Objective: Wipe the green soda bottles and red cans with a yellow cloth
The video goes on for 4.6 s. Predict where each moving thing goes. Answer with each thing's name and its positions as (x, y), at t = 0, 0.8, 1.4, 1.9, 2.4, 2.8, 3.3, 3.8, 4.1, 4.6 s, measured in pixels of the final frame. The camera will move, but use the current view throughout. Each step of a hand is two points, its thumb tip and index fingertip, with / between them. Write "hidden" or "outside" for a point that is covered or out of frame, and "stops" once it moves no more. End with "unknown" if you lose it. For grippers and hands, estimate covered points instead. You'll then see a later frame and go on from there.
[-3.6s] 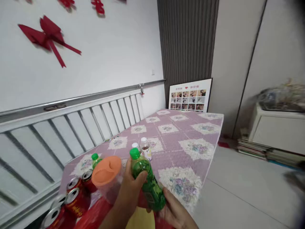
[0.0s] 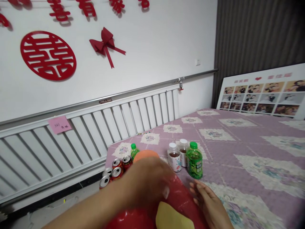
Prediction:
green soda bottle: (135, 153) (135, 154) (110, 158) outside outside outside outside stops
green bottle cap: (133, 146) (134, 148) (92, 145) (105, 204) (111, 210) (110, 211) (108, 211) stops
right hand: (194, 183)/(194, 181) (192, 182)/(192, 180) (193, 185)/(194, 182) (200, 226)/(202, 219) outside/(140, 218) (104, 218)/(114, 197) (101, 214)/(111, 204) (101, 213)/(107, 204) (100, 216)/(109, 198) (101, 216)/(109, 201)

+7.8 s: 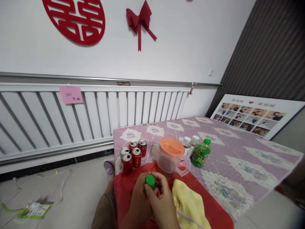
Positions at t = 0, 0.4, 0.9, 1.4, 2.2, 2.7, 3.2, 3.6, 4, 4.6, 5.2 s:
green bottle cap: (150, 180) (150, 180) (150, 180) (151, 180) (162, 181) (207, 198) (209, 205) (210, 211) stops
yellow cloth: (189, 205) (189, 205) (189, 205) (189, 205) (189, 205) (189, 205) (189, 205) (189, 205) (194, 216) (190, 207) (198, 215)
right hand: (148, 184)/(150, 175) (149, 184)/(150, 173) (149, 183)/(149, 175) (150, 183)/(149, 175) (160, 185)/(160, 176) (204, 199)/(202, 195) (225, 218)/(214, 209) (216, 217)/(209, 208) (201, 208)/(196, 195) (191, 227)/(177, 208) outside/(186, 216)

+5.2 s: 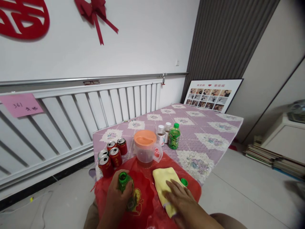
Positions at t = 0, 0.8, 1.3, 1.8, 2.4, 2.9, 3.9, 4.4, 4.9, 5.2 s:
green soda bottle: (127, 190) (127, 190) (127, 189) (126, 190) (131, 183) (133, 180) (137, 176) stops
yellow cloth: (170, 190) (172, 191) (172, 190) (172, 189) (172, 188) (167, 184) (166, 181) stops
clear pitcher with orange lid: (145, 146) (145, 146) (145, 146) (145, 146) (145, 146) (145, 146) (145, 141) (157, 142) (157, 154) (153, 155)
left hand: (129, 180)/(128, 174) (129, 181)/(127, 173) (130, 184)/(127, 172) (131, 194)/(121, 175) (135, 187)/(127, 172) (136, 187)/(129, 172) (139, 189)/(130, 171) (138, 188)/(130, 170) stops
right hand: (177, 216)/(163, 194) (160, 191)/(153, 174) (159, 190)/(154, 174) (159, 189)/(154, 175) (158, 189)/(154, 175) (164, 170)/(162, 165) (159, 132)/(162, 143) (173, 121)/(179, 136) (167, 130)/(180, 142) (159, 132)/(173, 143)

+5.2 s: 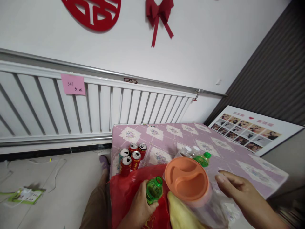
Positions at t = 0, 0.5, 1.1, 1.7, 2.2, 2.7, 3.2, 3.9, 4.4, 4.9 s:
right hand: (214, 173)/(221, 189) (205, 172)/(216, 187) (200, 170)/(208, 184) (196, 168)/(206, 180) (194, 167)/(198, 173) (192, 169)/(193, 171) (193, 169)/(195, 173) (192, 168)/(194, 173) (192, 167)/(194, 173) (193, 167)/(197, 173)

